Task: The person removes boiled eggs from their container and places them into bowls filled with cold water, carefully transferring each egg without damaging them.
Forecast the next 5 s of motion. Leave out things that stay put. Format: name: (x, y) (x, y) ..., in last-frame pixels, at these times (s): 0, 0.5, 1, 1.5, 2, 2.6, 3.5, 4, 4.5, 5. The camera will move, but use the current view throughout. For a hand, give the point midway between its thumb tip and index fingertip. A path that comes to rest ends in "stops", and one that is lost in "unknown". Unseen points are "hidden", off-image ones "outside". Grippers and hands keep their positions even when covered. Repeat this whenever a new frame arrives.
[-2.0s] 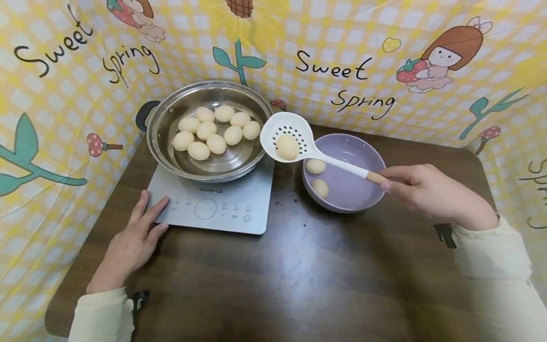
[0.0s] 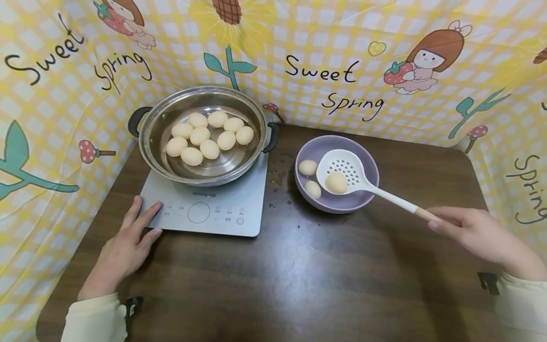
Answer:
white slotted spoon with wooden handle: (368, 186) (371, 186) (372, 184) (375, 176) (375, 170) (372, 164) (324, 141) (274, 134) (251, 129) (242, 134)
pale boiled egg: (337, 182) (335, 187) (329, 200) stops
right hand: (414, 216) (419, 216) (422, 216) (422, 212) (423, 207) (421, 203) (369, 180) (324, 169) (299, 161) (287, 161)

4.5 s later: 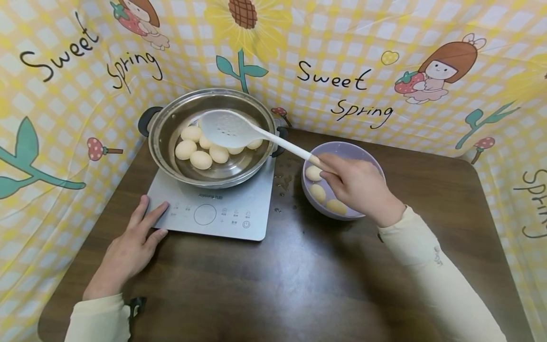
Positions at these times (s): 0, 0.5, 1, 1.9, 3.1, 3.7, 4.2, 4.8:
white slotted spoon with wooden handle: (262, 134) (253, 138) (251, 155) (247, 161) (250, 164) (251, 165) (267, 161) (310, 156)
pale boiled egg: (219, 153) (216, 159) (208, 177) (212, 172) (210, 170) (211, 164) (229, 158) (277, 145)
right hand: (309, 167) (297, 167) (297, 178) (295, 183) (296, 182) (296, 179) (314, 179) (358, 183)

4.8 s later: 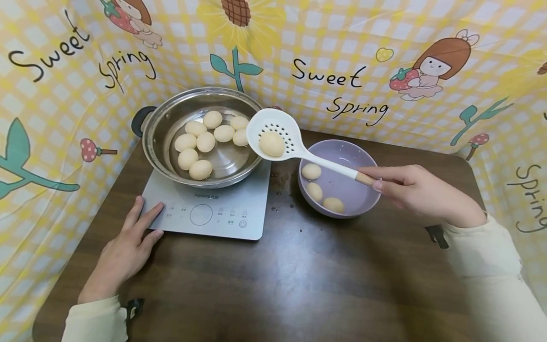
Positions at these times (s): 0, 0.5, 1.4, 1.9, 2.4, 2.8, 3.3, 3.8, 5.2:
white slotted spoon with wooden handle: (306, 154) (341, 159) (370, 179) (375, 171) (374, 167) (364, 160) (330, 147) (283, 138) (243, 159)
pale boiled egg: (272, 143) (321, 144) (348, 169) (338, 174) stops
right hand: (354, 181) (386, 190) (408, 207) (412, 204) (414, 201) (403, 194) (373, 179) (330, 168) (289, 173)

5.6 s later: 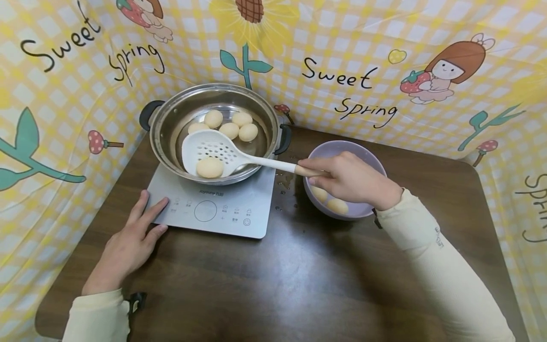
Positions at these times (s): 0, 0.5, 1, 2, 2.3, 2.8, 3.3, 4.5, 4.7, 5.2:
white slotted spoon with wooden handle: (247, 159) (249, 157) (259, 160) (310, 162) (328, 169) (345, 173) (357, 179) (376, 155) (364, 156) (313, 154)
pale boiled egg: (209, 167) (209, 159) (218, 156) (277, 153) (298, 158) (318, 160) (331, 167) (356, 195) stops
right hand: (293, 174) (294, 172) (305, 179) (362, 187) (378, 196) (393, 203) (398, 208) (410, 194) (398, 193) (355, 189)

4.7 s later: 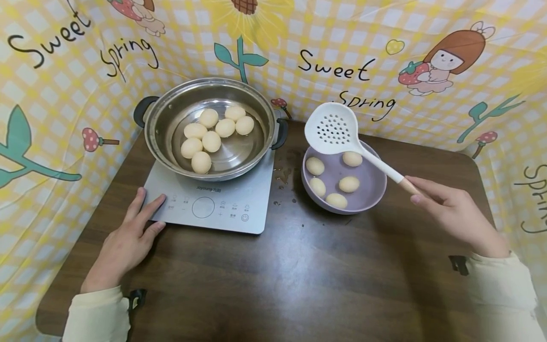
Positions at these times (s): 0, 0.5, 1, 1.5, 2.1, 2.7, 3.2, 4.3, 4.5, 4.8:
white slotted spoon with wooden handle: (362, 150) (310, 148) (270, 143) (252, 140) (245, 149) (244, 155) (247, 156) (258, 152) (264, 148) (281, 146)
pale boiled egg: (201, 161) (201, 161) (201, 161) (201, 161) (202, 169) (211, 167) (209, 164) (219, 153) (225, 148) (242, 143)
right hand: (397, 187) (353, 183) (316, 175) (300, 170) (294, 172) (293, 175) (291, 171) (305, 174) (313, 172) (330, 169)

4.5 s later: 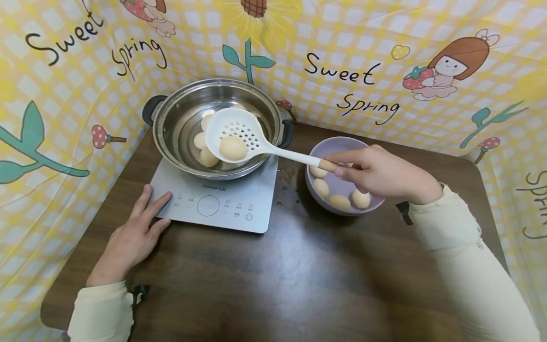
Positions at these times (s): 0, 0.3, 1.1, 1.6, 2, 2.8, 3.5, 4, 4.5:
white slotted spoon with wooden handle: (270, 148) (286, 147) (328, 159) (350, 172) (363, 183) (385, 174) (385, 166) (359, 157) (331, 148)
pale boiled egg: (232, 147) (249, 142) (295, 150) (319, 164) (335, 174) (350, 172) (339, 179) stops
right hand: (318, 173) (335, 170) (381, 186) (398, 201) (407, 214) (424, 209) (421, 204) (399, 196) (373, 185)

